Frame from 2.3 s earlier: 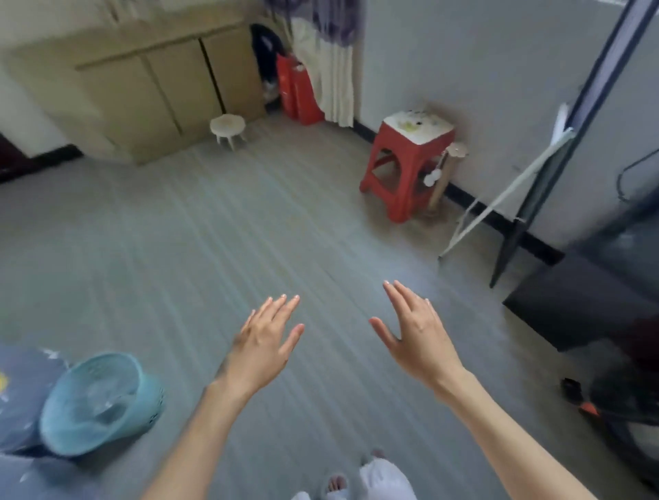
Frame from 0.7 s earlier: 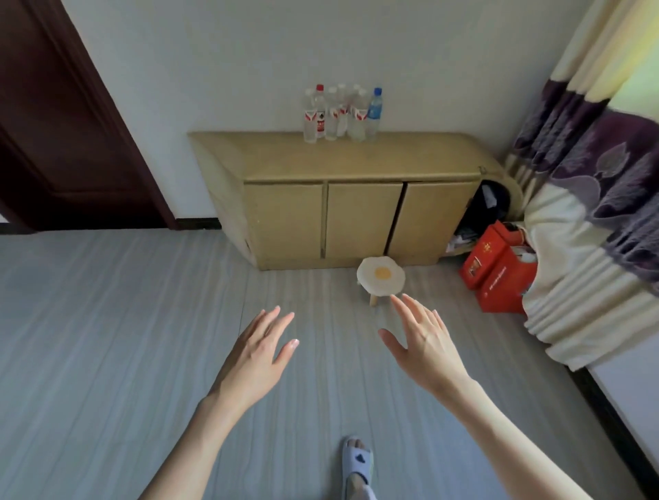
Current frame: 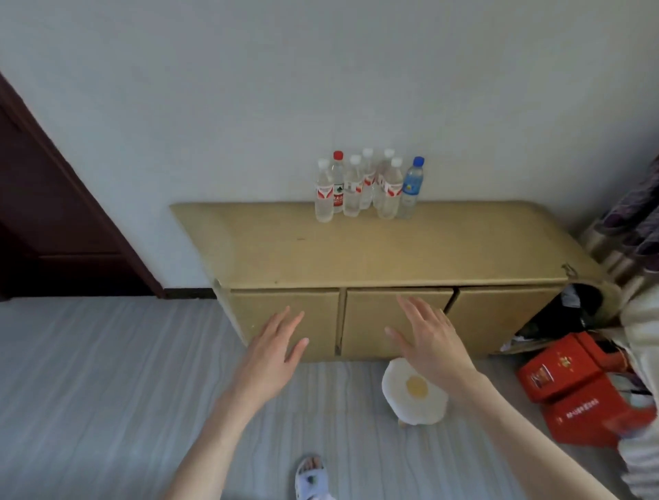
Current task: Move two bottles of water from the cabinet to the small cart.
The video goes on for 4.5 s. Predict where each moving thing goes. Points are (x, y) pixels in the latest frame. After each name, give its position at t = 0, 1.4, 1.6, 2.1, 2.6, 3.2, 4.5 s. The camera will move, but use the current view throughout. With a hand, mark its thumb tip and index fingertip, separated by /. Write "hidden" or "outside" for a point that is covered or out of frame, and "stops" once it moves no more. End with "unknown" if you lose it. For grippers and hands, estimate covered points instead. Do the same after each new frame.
clear water bottle with white cap and red-white label: (324, 193) (326, 196) (327, 199) (367, 229) (509, 355) hidden hidden
clear water bottle with white cap and red-white label: (352, 188) (353, 191) (357, 195) (407, 244) (569, 460) hidden hidden
left hand: (306, 333)/(301, 303) (328, 175)/(328, 166) (330, 181)/(329, 171) (378, 201)/(381, 187) (536, 340)/(557, 327) unknown
right hand: (387, 324)/(398, 289) (353, 167)/(354, 160) (356, 173)/(358, 167) (412, 206)/(423, 205) (608, 428)/(634, 442) unknown

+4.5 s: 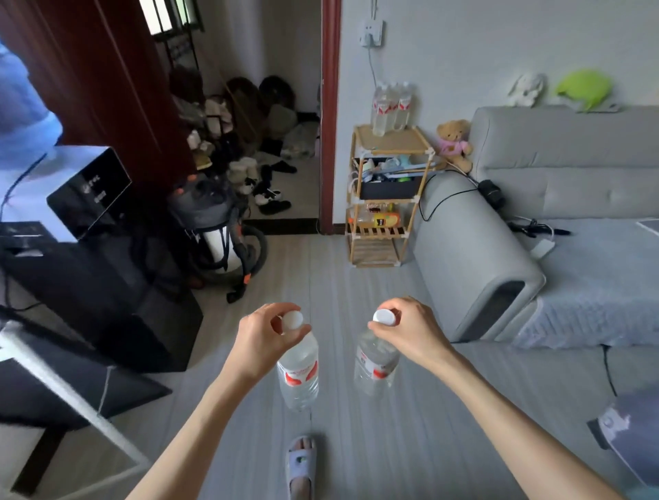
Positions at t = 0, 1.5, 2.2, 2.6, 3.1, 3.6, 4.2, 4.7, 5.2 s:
clear water bottle with white cap and red-white label: (299, 366) (387, 120) (396, 106) stops
clear water bottle with white cap and red-white label: (377, 358) (412, 113) (415, 102) (414, 98) (413, 101) stops
left hand: (307, 327)/(300, 313) (394, 98)/(392, 93) (403, 87)/(401, 85) (405, 86)/(402, 84) (402, 85)/(406, 82) (403, 89)/(406, 86) (402, 89)/(404, 84) stops
right hand: (371, 323)/(376, 318) (408, 93)/(413, 92) (412, 85)/(414, 86) (411, 82)/(413, 85) (414, 88)/(410, 85) (417, 88)/(412, 84) (414, 89)/(414, 86) stops

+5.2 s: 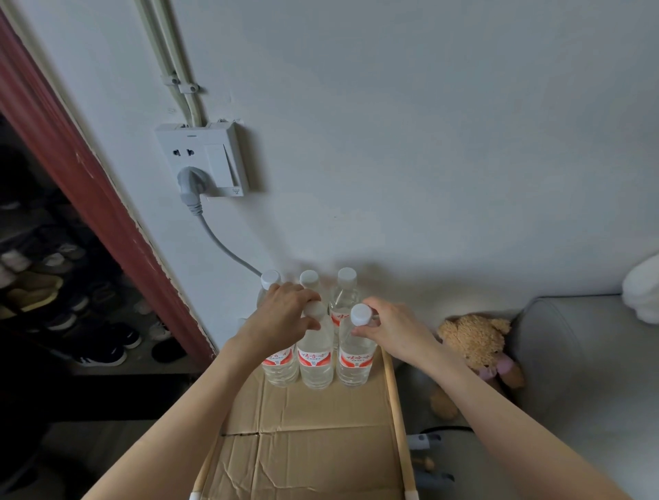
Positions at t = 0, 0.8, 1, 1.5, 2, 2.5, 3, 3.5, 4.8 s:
left hand: (321, 318)/(320, 296) (319, 321)/(318, 292) (313, 319)/(311, 296) (315, 321)/(313, 294) (298, 351)/(301, 303) outside unknown
right hand: (348, 331)/(355, 309) (348, 336)/(356, 308) (347, 341)/(353, 311) (350, 341)/(359, 317) (356, 351)/(370, 306) outside unknown

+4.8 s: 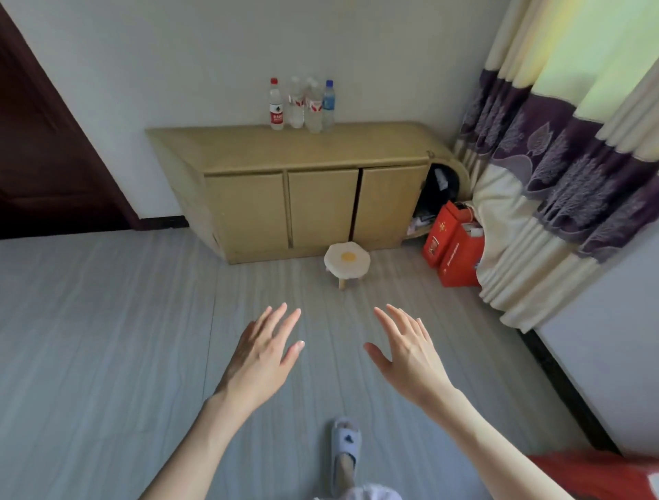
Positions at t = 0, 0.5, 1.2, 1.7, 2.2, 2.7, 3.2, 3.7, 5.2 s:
clear water bottle with white cap and red-white label: (297, 104) (297, 104) (297, 104) (297, 104) (297, 104) (295, 110) (304, 123) (336, 154) hidden
clear water bottle with white cap and red-white label: (314, 109) (314, 109) (314, 109) (314, 109) (314, 109) (318, 114) (323, 133) (344, 179) hidden
left hand: (300, 342)/(296, 307) (296, 171)/(288, 164) (275, 109)/(271, 104) (288, 85)/(285, 86) (296, 76)/(297, 67) (291, 91)/(294, 88) (308, 97)/(307, 92) (336, 127)/(341, 122) unknown
right hand: (367, 342)/(379, 310) (344, 176)/(350, 164) (310, 111)/(315, 103) (311, 89)/(315, 82) (311, 85)/(314, 80) (317, 96)/(317, 93) (321, 105)/(327, 105) (341, 147)/(349, 148) unknown

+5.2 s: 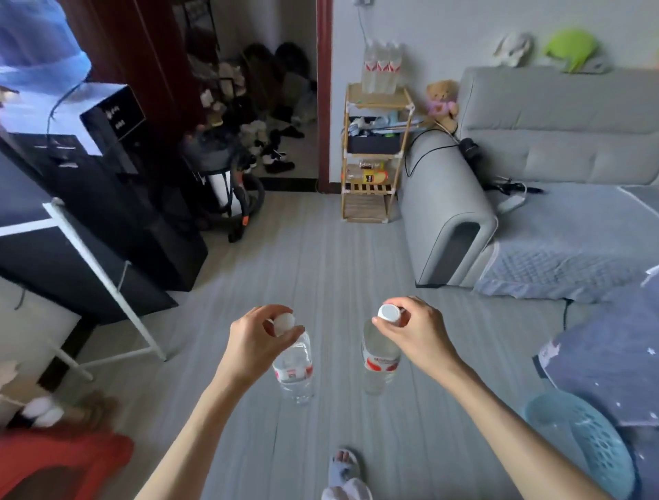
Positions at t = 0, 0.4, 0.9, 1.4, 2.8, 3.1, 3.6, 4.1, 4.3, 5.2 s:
clear water bottle with white cap and red-white label: (293, 363) (329, 211) (347, 118) (375, 82) (376, 46) (377, 42) (377, 42) (378, 38) (378, 37) (374, 57)
clear water bottle with white cap and red-white label: (381, 353) (380, 217) (383, 130) (402, 91) (386, 52) (387, 51) (388, 51) (387, 50) (387, 50) (385, 67)
left hand: (300, 327)/(291, 312) (334, 193)/(328, 182) (354, 111)/(350, 105) (378, 77)/(375, 74) (379, 47)/(377, 43) (376, 48)/(379, 40) (374, 49)/(377, 41) (377, 49)/(375, 40) (377, 48)/(376, 39) (371, 74)/(368, 73)
right hand: (375, 318)/(382, 309) (379, 192)/(385, 188) (385, 118)/(389, 114) (401, 79)/(404, 77) (384, 46)/(385, 46) (387, 48)/(385, 45) (390, 49)/(389, 44) (386, 49)/(387, 50) (384, 49)/(390, 51) (381, 78)/(387, 77)

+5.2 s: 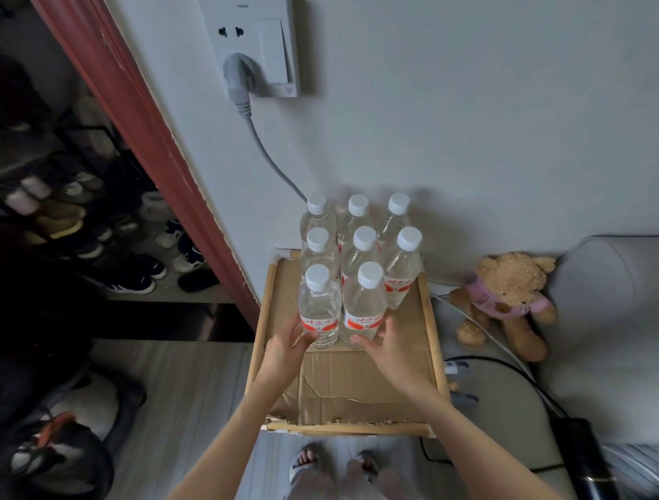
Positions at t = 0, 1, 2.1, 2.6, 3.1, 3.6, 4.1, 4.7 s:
clear water bottle with white cap and red-white label: (319, 308) (318, 302) (315, 378) hidden hidden hidden hidden hidden
clear water bottle with white cap and red-white label: (364, 305) (364, 304) (367, 380) hidden hidden hidden hidden hidden
left hand: (316, 327)/(310, 303) (325, 334)/(310, 312) outside unknown
right hand: (349, 334)/(370, 306) (349, 336)/(367, 312) outside unknown

